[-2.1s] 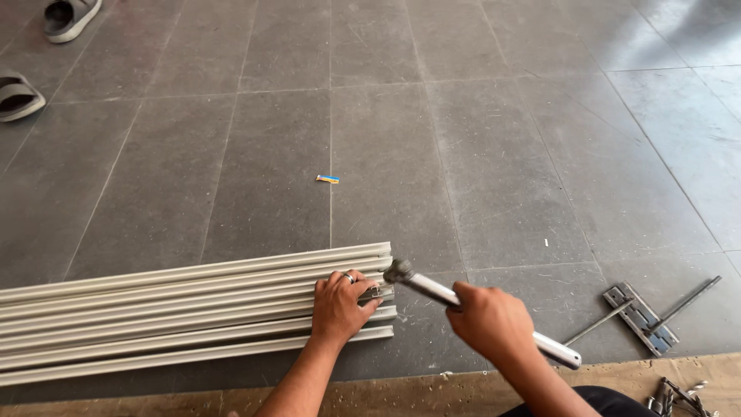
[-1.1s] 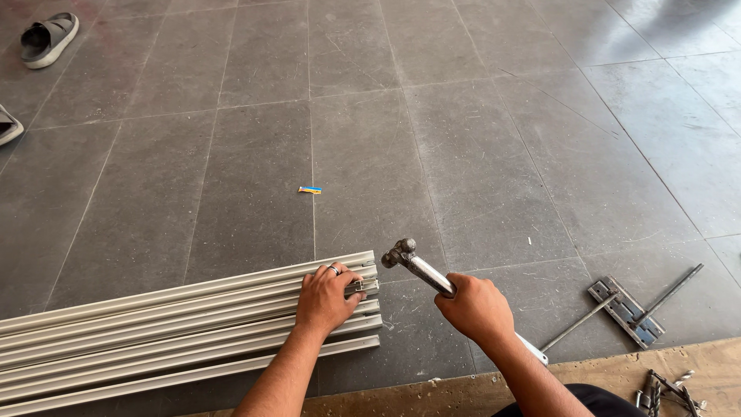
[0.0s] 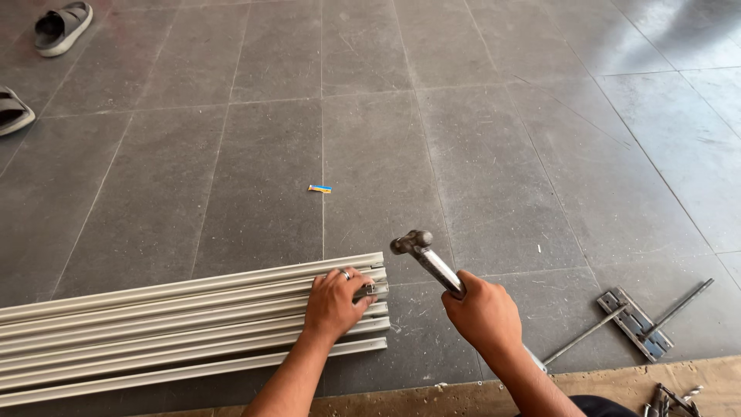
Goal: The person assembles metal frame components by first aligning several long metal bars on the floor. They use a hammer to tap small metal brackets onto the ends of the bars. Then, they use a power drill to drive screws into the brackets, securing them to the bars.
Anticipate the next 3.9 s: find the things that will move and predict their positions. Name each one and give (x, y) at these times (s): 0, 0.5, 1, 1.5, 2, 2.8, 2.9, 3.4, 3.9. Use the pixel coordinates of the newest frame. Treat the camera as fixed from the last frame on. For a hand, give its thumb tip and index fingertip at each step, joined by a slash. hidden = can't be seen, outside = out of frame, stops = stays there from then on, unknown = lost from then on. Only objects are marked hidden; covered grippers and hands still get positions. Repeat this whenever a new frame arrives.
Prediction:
ball-peen hammer with steel handle: (465, 297) (470, 297) (471, 299) (463, 301) (444, 314) (466, 298) stops
small metal bracket: (372, 288) (368, 274) (370, 274) (371, 273) (367, 276) (368, 256) stops
left hand: (373, 302)/(369, 284) (370, 283)/(360, 268) (373, 286)/(367, 272) (374, 284)/(368, 269) (373, 284)/(366, 274) (368, 265)/(364, 251) stops
right hand: (452, 295)/(461, 298) (455, 293)/(462, 297) (456, 297)/(463, 301) (434, 294)/(449, 299) (414, 297)/(428, 291) (442, 284)/(456, 283) (441, 283)/(456, 283) stops

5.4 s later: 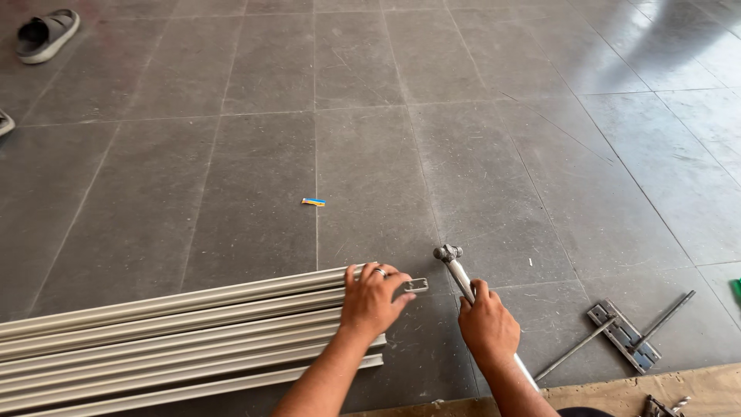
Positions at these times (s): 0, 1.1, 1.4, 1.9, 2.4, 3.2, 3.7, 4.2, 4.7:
ball-peen hammer with steel handle: (484, 315) (472, 328) stops
small metal bracket: (416, 285) (411, 302) stops
long cream metal bar: (191, 334) (191, 334) (191, 334) (191, 334) (191, 334) (163, 335) (170, 336) (167, 336) (173, 340)
long cream metal bar: (192, 350) (192, 350) (192, 350) (192, 350) (192, 350) (162, 353) (169, 352) (166, 352) (172, 359)
long cream metal bar: (193, 366) (147, 385) (141, 382) (136, 387) (142, 389) (164, 384) stops
long cream metal bar: (197, 390) (134, 416) (129, 413) (128, 411) (137, 407) (163, 397) stops
left hand: (412, 296)/(404, 277) (293, 377)/(280, 342) (295, 377)/(283, 351) (307, 378)/(293, 343) (298, 386)/(299, 354) (290, 357)/(282, 313) (287, 349)/(279, 308) (290, 355)/(281, 310) (289, 361)/(288, 314)
right hand: (461, 300)/(475, 287) (377, 369)/(395, 334) (372, 368)/(387, 341) (376, 343)/(396, 338) (382, 337)/(396, 329) (372, 339)/(384, 311) (373, 334)/(383, 295) (373, 337)/(382, 304) (374, 343)/(383, 306)

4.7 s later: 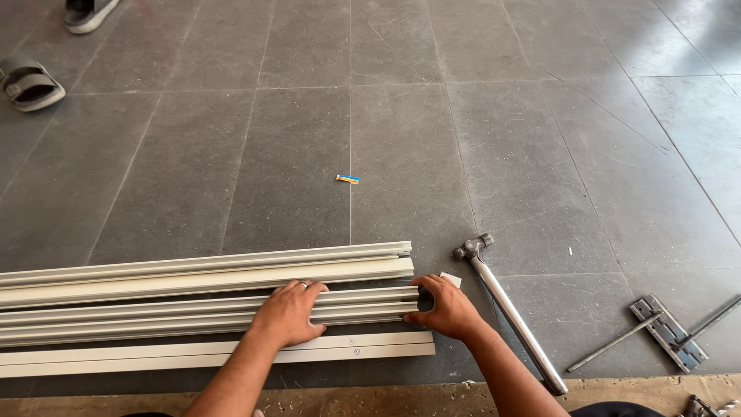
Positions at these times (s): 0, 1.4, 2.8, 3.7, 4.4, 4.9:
left hand: (321, 332)/(320, 288) (332, 318)/(322, 291) (315, 279)/(308, 275) (331, 323)/(326, 288) (319, 296)/(313, 266) (306, 277)/(308, 276)
right hand: (405, 319)/(414, 284) (406, 309)/(412, 277) (406, 281)/(405, 281) (393, 362)/(400, 285) (403, 286)/(418, 258) (409, 285)/(416, 274)

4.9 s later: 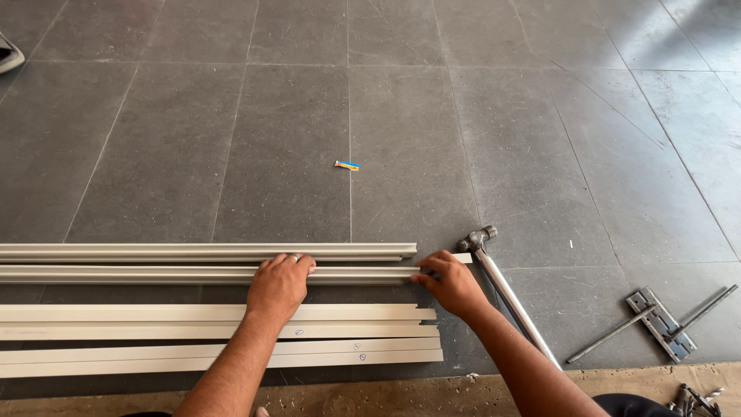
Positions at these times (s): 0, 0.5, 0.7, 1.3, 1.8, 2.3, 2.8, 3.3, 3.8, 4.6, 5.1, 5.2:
small metal bracket: (462, 258) (462, 258) (462, 258) (462, 258) (462, 258) (462, 258) (462, 258) (462, 258) (462, 258) (461, 259) (448, 293) (427, 300)
long cream metal bar: (208, 250) (208, 250) (211, 243) (219, 235) (227, 252) (216, 265) (224, 277) (228, 283) stops
long cream metal bar: (208, 275) (210, 278) (214, 283) (222, 290) (222, 290) (216, 281) (222, 296) stops
long cream metal bar: (214, 332) (214, 332) (214, 332) (214, 332) (214, 332) (215, 313) (222, 334) (228, 330) stops
long cream metal bar: (218, 350) (218, 350) (218, 350) (218, 350) (218, 350) (215, 330) (223, 353) (230, 346) stops
long cream metal bar: (218, 364) (218, 364) (218, 364) (218, 364) (218, 364) (215, 341) (221, 365) (211, 362) stops
left hand: (306, 269)/(307, 267) (332, 293)/(316, 272) (335, 296)/(318, 283) (305, 261)/(302, 235) (306, 271)/(304, 256) (316, 263)/(308, 246) (313, 278)/(300, 254) (280, 306)/(253, 270) (251, 278)/(246, 272) (390, 268)/(382, 257) (423, 333)/(417, 294) (432, 336)/(422, 296)
right hand: (412, 278)/(418, 266) (422, 263)/(438, 285) (416, 254)/(430, 254) (420, 243)/(418, 249) (383, 392)/(374, 322) (378, 330)/(375, 283) (386, 350)/(390, 295) (520, 285)/(509, 272) (620, 294)/(592, 275) (451, 281)/(457, 257) (447, 298)/(444, 289) (441, 309)/(438, 298)

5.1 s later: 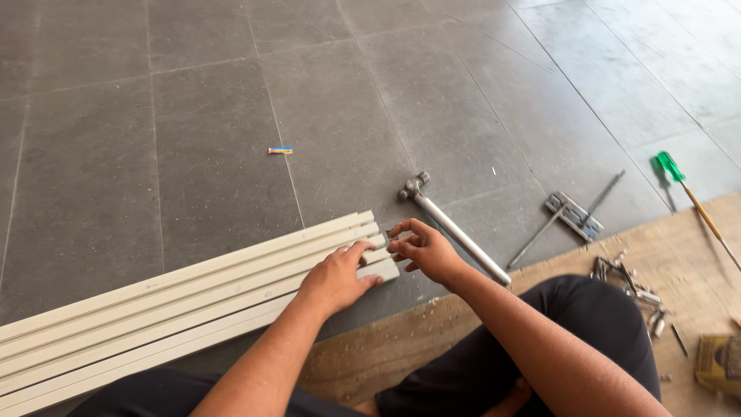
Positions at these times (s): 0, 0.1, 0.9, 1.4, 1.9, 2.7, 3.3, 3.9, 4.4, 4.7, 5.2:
ball-peen hammer with steel handle: (455, 231) (455, 231) (455, 231) (455, 231) (455, 231) (461, 237) (457, 237) (465, 256) (469, 234) stops
small metal bracket: (396, 241) (379, 250) (369, 266) (386, 288) (385, 286) (385, 287) (386, 287) (387, 284) (383, 275) (363, 260) (375, 269)
long cream metal bar: (200, 342) (200, 342) (200, 342) (219, 350) stops
left hand: (380, 278)/(369, 248) (387, 278)/(373, 248) (373, 277)/(365, 265) (381, 302)/(378, 287) (385, 300)/(377, 284) (389, 298)/(382, 284) (389, 297)/(382, 284) (389, 296)/(375, 284) (391, 285)/(379, 271) (373, 274)/(362, 260) (375, 280)/(368, 265)
right hand: (395, 244)/(392, 238) (392, 254)/(388, 246) (403, 275)/(405, 276) (402, 282)/(403, 286) (435, 231)/(436, 234) (439, 221)/(441, 220) (441, 230)/(446, 225) (451, 263)/(455, 260) (457, 238)/(460, 240) stops

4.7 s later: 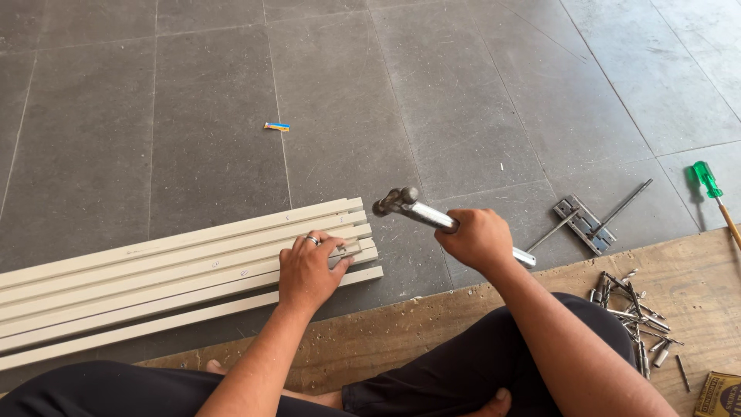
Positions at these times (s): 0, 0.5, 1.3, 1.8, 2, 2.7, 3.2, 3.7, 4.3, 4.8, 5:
small metal bracket: (346, 248) (359, 257) (361, 258) (361, 257) (361, 258) (353, 231) (357, 235) (349, 232) (356, 234) stops
left hand: (353, 262)/(344, 247) (357, 269)/(351, 253) (362, 269)/(357, 255) (362, 269)/(357, 255) (364, 270)/(359, 256) (363, 247)/(349, 233) (360, 250)/(352, 236) (353, 245)/(342, 229) (354, 248)/(347, 231) (352, 251)/(341, 236) (353, 251)/(342, 237)

